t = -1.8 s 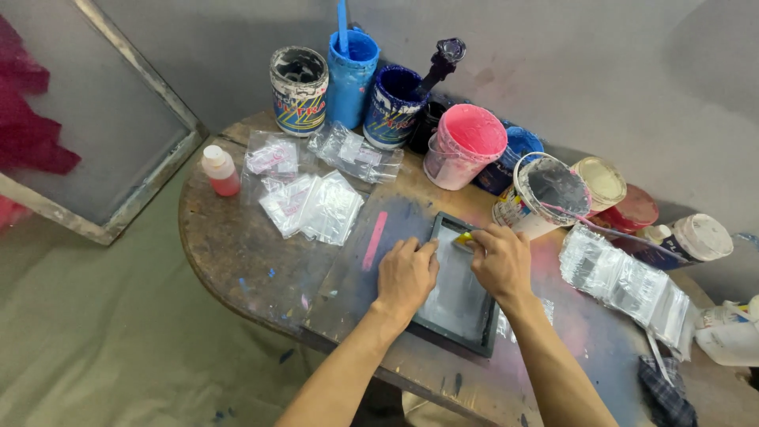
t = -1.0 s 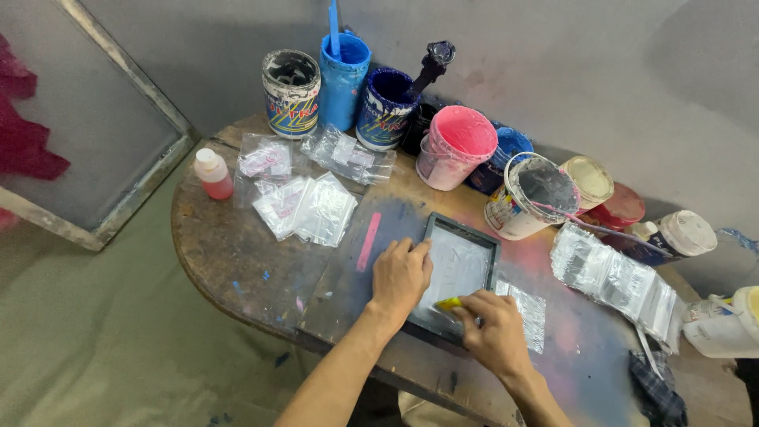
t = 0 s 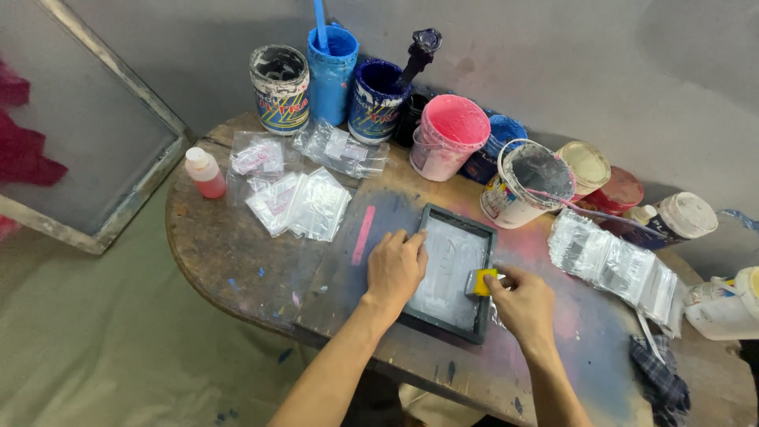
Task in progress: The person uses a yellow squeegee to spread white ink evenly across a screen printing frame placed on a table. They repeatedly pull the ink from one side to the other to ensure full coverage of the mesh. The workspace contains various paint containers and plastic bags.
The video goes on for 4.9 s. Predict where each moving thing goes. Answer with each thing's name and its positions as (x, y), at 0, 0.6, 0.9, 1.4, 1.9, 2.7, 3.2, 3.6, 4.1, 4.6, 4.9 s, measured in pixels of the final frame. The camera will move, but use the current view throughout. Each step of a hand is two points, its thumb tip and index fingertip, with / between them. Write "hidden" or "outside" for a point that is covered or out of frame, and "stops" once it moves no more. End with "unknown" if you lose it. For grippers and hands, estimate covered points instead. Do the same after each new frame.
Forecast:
yellow squeegee: (482, 282) (484, 284) (484, 284) (484, 284) (484, 284) (484, 284) (484, 284) (484, 284) (484, 284) (479, 273) (446, 251)
small black screen printing frame: (447, 274) (451, 274) (451, 274) (452, 274) (451, 273) (455, 271) (455, 272) (456, 273) (455, 273) (447, 263) (411, 244)
left hand: (419, 247)/(423, 236) (421, 248)/(424, 235) (419, 247)/(421, 236) (421, 240)/(422, 235) (421, 237)/(423, 220) (423, 237)/(426, 216) (424, 238)/(428, 217) (424, 238)/(428, 219) (425, 238)/(427, 219) (414, 225)/(412, 200) (382, 207)/(379, 192)
right hand: (487, 277)/(495, 269) (522, 289)/(522, 266) (509, 305)/(507, 277) (506, 312)/(502, 277) stops

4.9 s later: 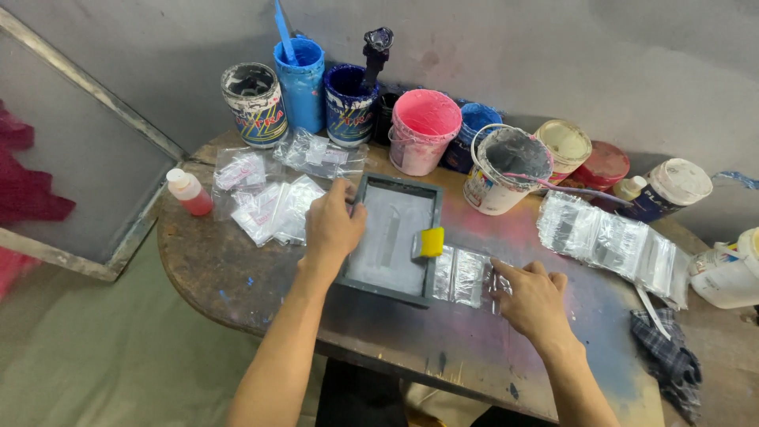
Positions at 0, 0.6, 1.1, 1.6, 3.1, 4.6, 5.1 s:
yellow squeegee: (429, 243) (430, 259) (430, 259) (430, 259) (430, 259) (402, 230) (396, 257)
small black screen printing frame: (390, 240) (395, 253) (394, 253) (394, 254) (394, 256) (387, 255) (386, 256)
left hand: (358, 207)/(353, 192) (364, 221)/(362, 211) (364, 221)/(362, 213) (365, 222)/(364, 216) (363, 224)/(364, 222) (360, 224)/(360, 223) (357, 225)/(358, 223)
right hand: (497, 298)/(493, 269) (498, 297)/(493, 269) (498, 298)/(494, 269) (498, 298)/(493, 268) (499, 297)/(493, 268) (405, 234)/(405, 225) (402, 260)/(399, 261)

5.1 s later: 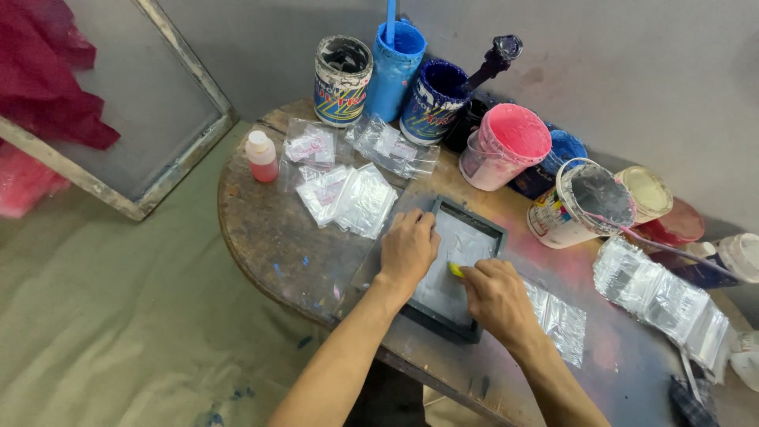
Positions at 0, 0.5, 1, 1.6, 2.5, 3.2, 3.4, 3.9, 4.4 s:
yellow squeegee: (455, 270) (453, 258) (468, 248) (456, 276) (456, 256) (449, 257) (442, 288) (444, 253) (468, 253)
right hand: (466, 276)/(462, 276) (462, 261)/(456, 266) (475, 254)/(475, 252) (457, 288)/(457, 285) (462, 262)/(459, 262) (453, 262)/(453, 263) (449, 291)/(446, 294) (449, 254)/(449, 257) (476, 255)/(476, 256)

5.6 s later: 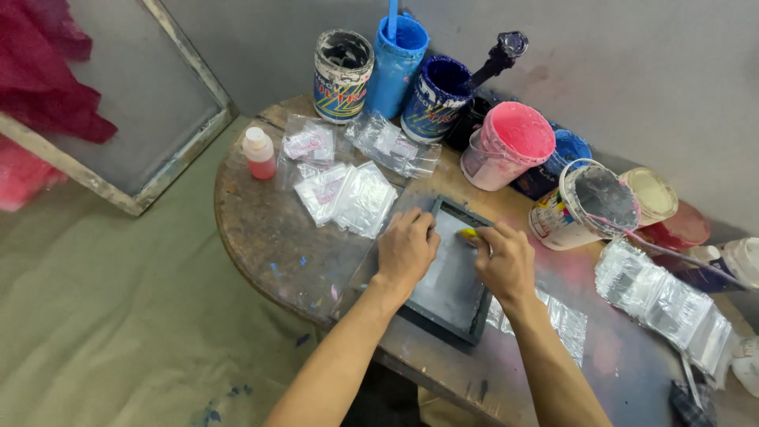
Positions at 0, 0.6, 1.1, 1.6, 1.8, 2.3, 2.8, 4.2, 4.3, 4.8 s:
yellow squeegee: (468, 235) (449, 294) (463, 263) (467, 276) (471, 235) (443, 290) (473, 243) (485, 277) (480, 270) (487, 282)
right hand: (473, 236)/(475, 236) (459, 295)/(457, 295) (471, 266)/(467, 267) (475, 280)/(472, 275) (480, 236)/(479, 235) (449, 300)/(445, 300) (478, 245)/(480, 247) (493, 278)/(499, 266) (485, 276)/(488, 263) (493, 280)/(503, 275)

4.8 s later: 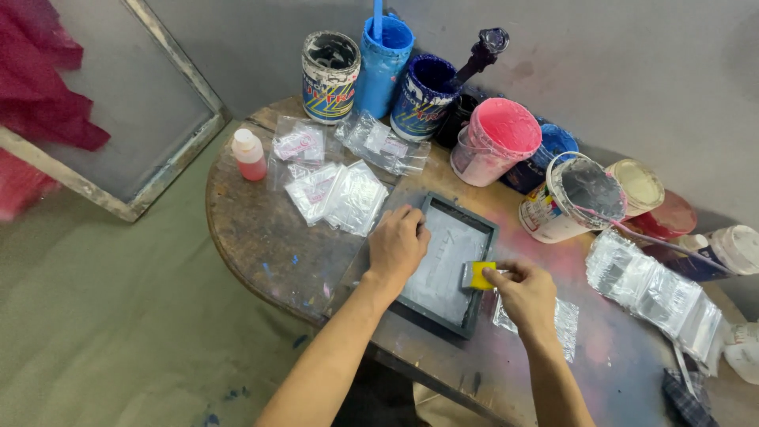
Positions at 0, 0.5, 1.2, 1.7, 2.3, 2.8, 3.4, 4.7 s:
small black screen printing frame: (442, 264) (443, 264) (445, 263) (446, 262) (449, 263) (451, 262) (453, 261) (457, 260)
right hand: (483, 272)/(494, 268) (514, 283)/(522, 271) (499, 304)/(499, 281) stops

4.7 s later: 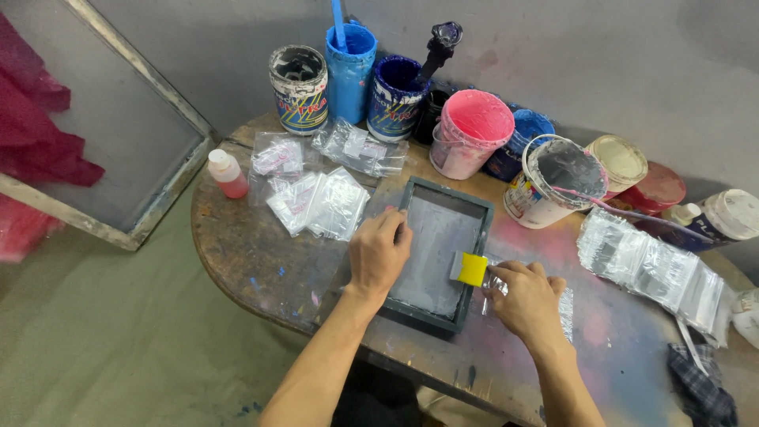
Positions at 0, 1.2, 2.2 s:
yellow squeegee: (470, 269) (458, 265) (676, 398)
small black screen printing frame: (435, 255) (420, 255) (645, 381)
left hand: (400, 221)/(403, 222) (383, 222)/(384, 219) (609, 336)/(607, 330)
right hand: (489, 296)/(488, 272) (501, 290)/(506, 271) outside/(691, 420)

